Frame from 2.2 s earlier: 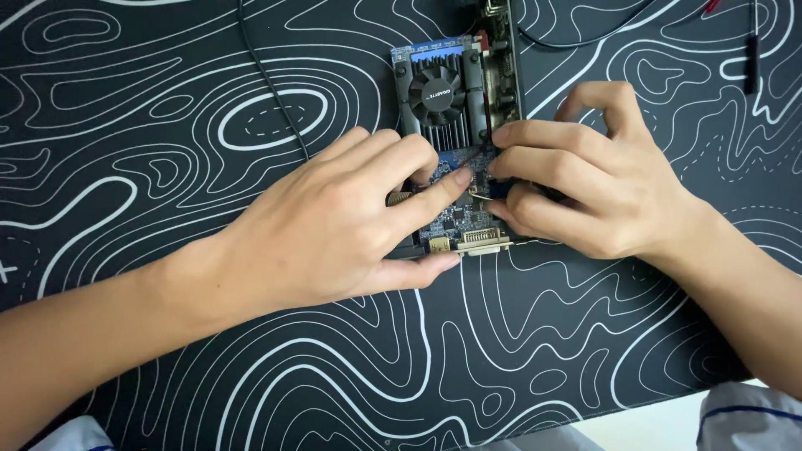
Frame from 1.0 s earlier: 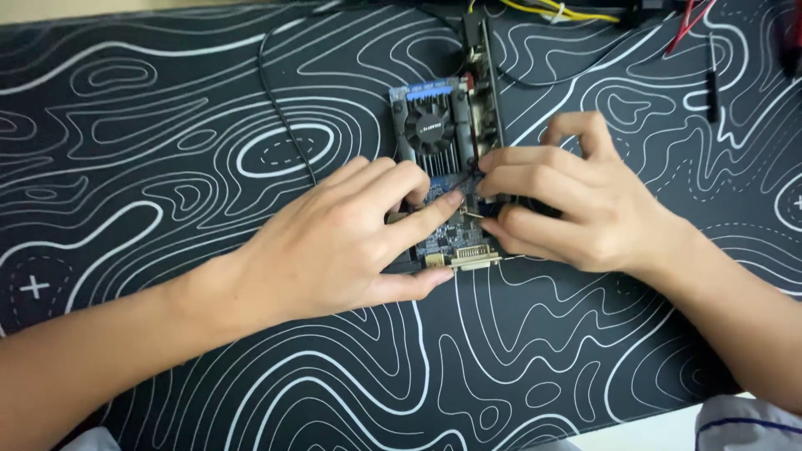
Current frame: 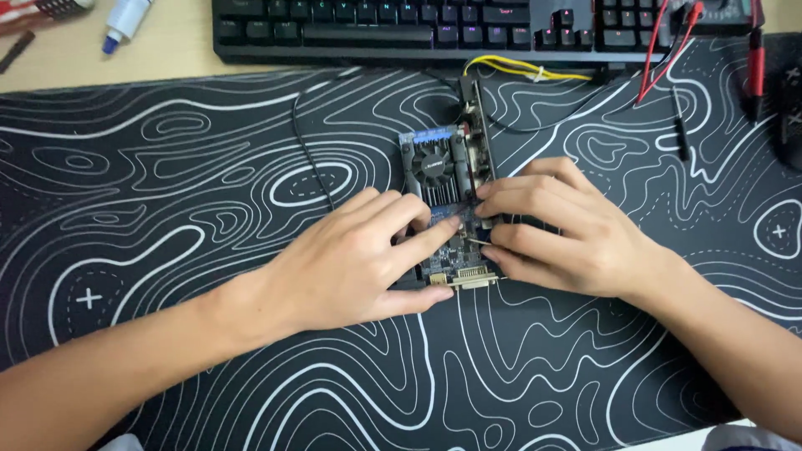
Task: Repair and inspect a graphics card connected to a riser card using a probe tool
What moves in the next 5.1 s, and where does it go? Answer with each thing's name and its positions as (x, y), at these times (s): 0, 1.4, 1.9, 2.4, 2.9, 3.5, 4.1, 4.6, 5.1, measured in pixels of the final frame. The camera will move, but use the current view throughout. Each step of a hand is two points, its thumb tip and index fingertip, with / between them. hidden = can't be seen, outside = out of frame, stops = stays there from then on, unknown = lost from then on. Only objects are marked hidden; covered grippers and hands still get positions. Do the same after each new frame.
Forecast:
black multimeter probe: (493, 246) hidden hidden (515, 256) (520, 253) stops
left hand: (446, 298)/(452, 224) (454, 212)/(439, 233) (455, 208)/(440, 229) (455, 207)/(437, 229) (451, 217)/(434, 245) (464, 221)/(440, 234) (463, 223)/(438, 236) (462, 227)/(439, 235) (462, 218)/(441, 228)

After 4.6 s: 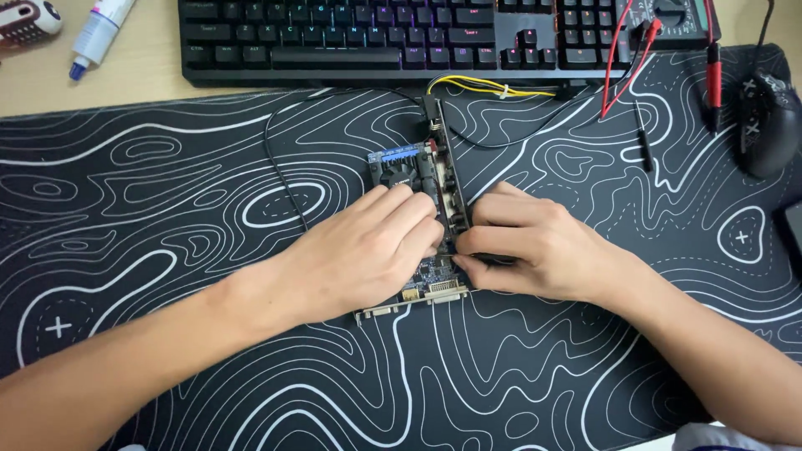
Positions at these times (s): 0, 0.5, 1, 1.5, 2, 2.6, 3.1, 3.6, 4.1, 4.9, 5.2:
right hand: (456, 256)/(466, 257) (454, 256)/(465, 256) (453, 256)/(465, 258) (450, 258)/(462, 255) (447, 254)/(462, 257) (450, 254)/(463, 257) (451, 257)/(456, 255) (453, 256)/(458, 253) (459, 249)/(481, 260) (465, 272)/(467, 264) (461, 256)/(459, 250)

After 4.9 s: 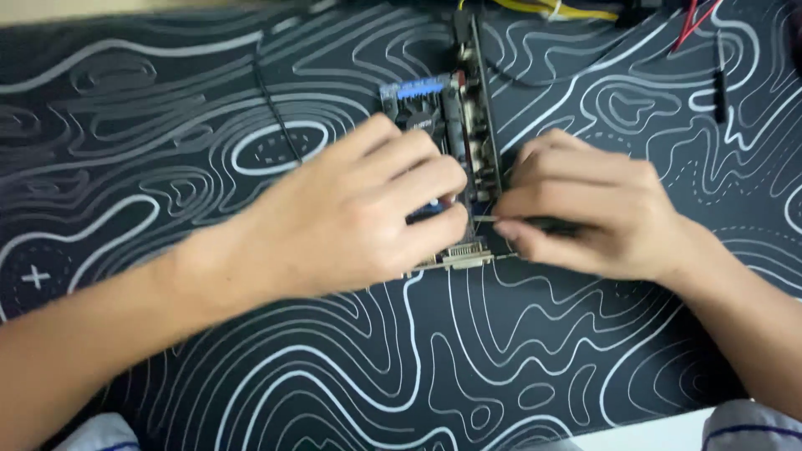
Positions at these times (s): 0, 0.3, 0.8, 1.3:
left hand: (447, 192)/(434, 211) (457, 198)/(425, 211) (461, 210)/(424, 215) (464, 216)/(423, 213)
right hand: (494, 233)/(497, 223) (491, 213)/(488, 206) (489, 227)/(488, 207) (480, 230)/(476, 209)

